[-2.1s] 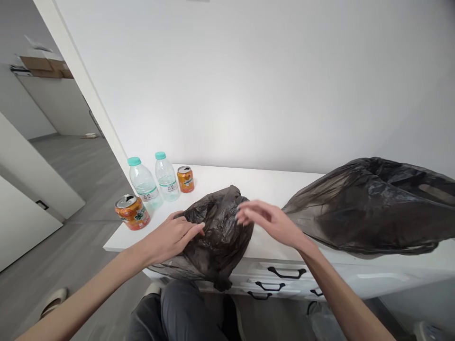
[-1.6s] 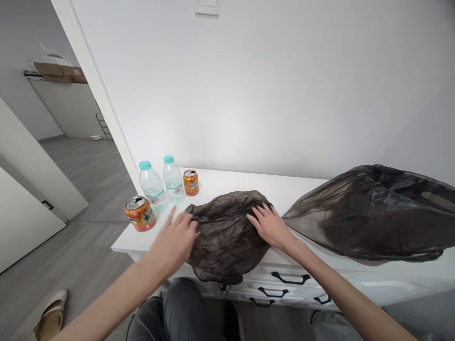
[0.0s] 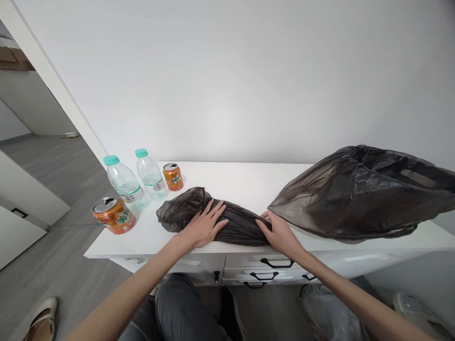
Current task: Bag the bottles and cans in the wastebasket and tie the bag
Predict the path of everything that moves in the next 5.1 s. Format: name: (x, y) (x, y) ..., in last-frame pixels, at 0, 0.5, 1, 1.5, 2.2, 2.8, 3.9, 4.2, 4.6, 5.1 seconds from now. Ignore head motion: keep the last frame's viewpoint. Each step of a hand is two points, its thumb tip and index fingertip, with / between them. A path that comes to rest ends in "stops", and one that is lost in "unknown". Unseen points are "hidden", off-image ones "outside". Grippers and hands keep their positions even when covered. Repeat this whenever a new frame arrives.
small folded black plastic bag: (217, 220) (236, 264) (206, 249) (194, 242) (213, 234) (215, 224) (268, 179) (282, 179) (278, 179) (278, 179)
left hand: (227, 224)/(230, 208) (226, 247)/(234, 232) (191, 271)/(205, 268) (183, 275)/(202, 245) (207, 241)/(214, 222) (183, 221)/(186, 210) (187, 223)/(190, 220) (186, 223)/(190, 221) stops
right hand: (258, 219)/(260, 223) (262, 261)/(256, 244) (202, 209)/(203, 212) (195, 251)/(192, 212) (221, 227)/(219, 217) (191, 247)/(198, 225) (249, 191)/(254, 185) (263, 188)/(270, 183) (253, 196)/(263, 190) (245, 211)/(254, 201)

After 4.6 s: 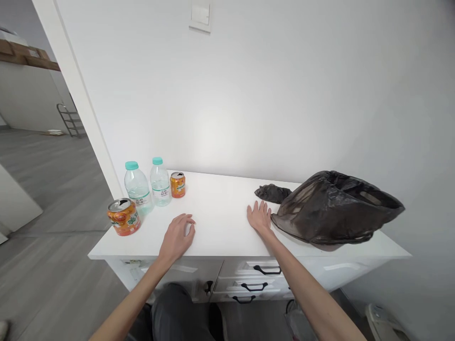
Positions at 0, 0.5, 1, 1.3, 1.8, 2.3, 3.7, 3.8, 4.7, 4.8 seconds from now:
black trash bag liner: (336, 208) (336, 208) (336, 208) (336, 208) (336, 208) (336, 208) (328, 209) (327, 209) (242, 198) (234, 202)
brown wastebasket: (333, 219) (333, 219) (333, 219) (333, 219) (333, 219) (333, 219) (326, 219) (325, 220) (246, 207) (237, 208)
right hand: (251, 207)/(259, 202) (244, 220)/(251, 211) (243, 222)/(251, 213) (243, 221)/(251, 213) (243, 220)/(250, 212) (242, 220)/(248, 211) (322, 189)/(330, 183) (322, 190)/(333, 192) (246, 185)/(249, 183) (235, 187)/(238, 184)

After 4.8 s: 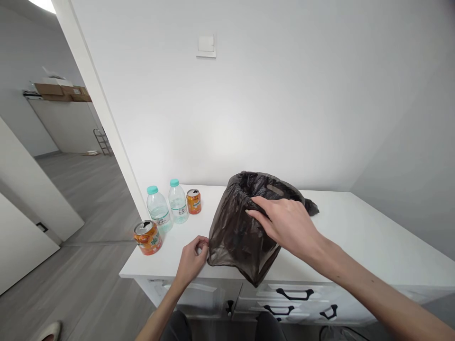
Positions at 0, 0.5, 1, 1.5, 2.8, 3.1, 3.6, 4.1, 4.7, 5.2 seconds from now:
black trash bag liner: (252, 220) (248, 211) (247, 211) (250, 212) (250, 212) (250, 212) (250, 212) (250, 212) (248, 205) (251, 207)
clear bottle with teal cap: (178, 202) (178, 202) (178, 202) (178, 202) (242, 171) (246, 179) (245, 194) (243, 200) (249, 206) (256, 211)
left hand: (207, 245)/(210, 245) (203, 238)/(203, 238) (203, 239)/(203, 239) (183, 192)/(178, 181) (260, 154)/(251, 143) (266, 164)/(260, 155) (257, 185)/(256, 178) (253, 184)/(253, 179) (214, 192)/(203, 188) (210, 207)/(204, 202)
right hand: (252, 211)/(255, 205) (241, 202)/(243, 201) (227, 212)/(231, 198) (308, 230)/(310, 227) (303, 243)/(303, 240) (303, 243)/(302, 239) (303, 242)/(301, 239) (302, 242)/(301, 239) (293, 203)/(286, 218) (296, 217)/(296, 232)

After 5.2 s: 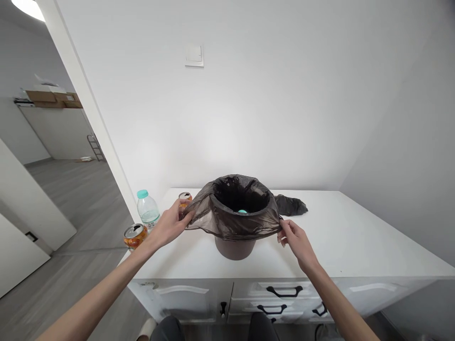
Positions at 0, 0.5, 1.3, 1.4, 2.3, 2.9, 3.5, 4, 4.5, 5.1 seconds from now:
clear bottle with teal cap: (149, 211) (149, 211) (227, 186) (240, 182) (248, 207) stops
orange soda can: (186, 202) (186, 202) hidden hidden hidden (231, 171) (226, 201) stops
orange soda can: (136, 238) (136, 238) (136, 238) (136, 238) (136, 238) (136, 238) (136, 238) (144, 242) (236, 173) (238, 192)
left hand: (197, 209)/(192, 205) (158, 192)/(150, 182) unknown
right hand: (279, 216)/(280, 231) (284, 229)/(282, 241) (281, 235)/(280, 244) stops

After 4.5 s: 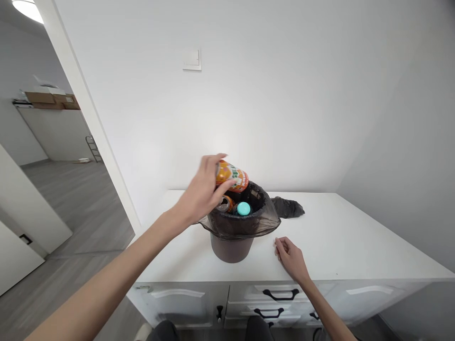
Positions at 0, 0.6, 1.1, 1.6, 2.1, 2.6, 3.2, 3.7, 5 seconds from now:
black trash bag liner: (236, 217) (236, 217) (236, 217) (236, 217) (236, 217) (236, 217) (236, 217) (236, 217) (239, 203)
orange soda can: (231, 176) (234, 195) stops
left hand: (231, 181)/(227, 158) (199, 179)/(202, 166) (170, 238)/(166, 229) (169, 241)/(166, 231) (169, 241)/(167, 231) (169, 241)/(166, 231) (169, 242)/(166, 231) (176, 232)/(176, 221) (169, 186)/(165, 172)
right hand: (276, 239)/(276, 248) (275, 238)/(276, 248) (275, 239)/(276, 249) (275, 239)/(276, 248) (275, 239)/(276, 248) (275, 239)/(276, 249) (276, 239)/(276, 248) (274, 228)/(271, 237) (315, 206)/(320, 197)

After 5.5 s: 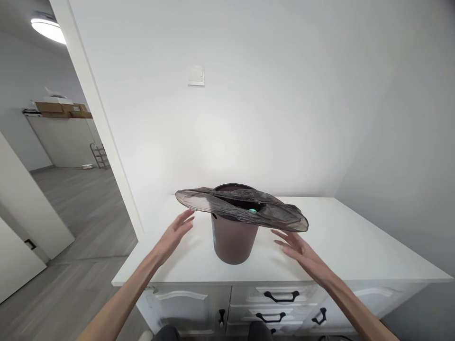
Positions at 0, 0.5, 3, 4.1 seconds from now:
black trash bag liner: (240, 207) (237, 193) (243, 194) (237, 199)
left hand: (188, 217)/(192, 206) (209, 169)/(217, 170) (239, 189)/(234, 178) (239, 172)/(243, 181)
right hand: (282, 247)/(284, 230) (276, 173)/(264, 174) (239, 163)/(237, 180) (244, 181)/(238, 184)

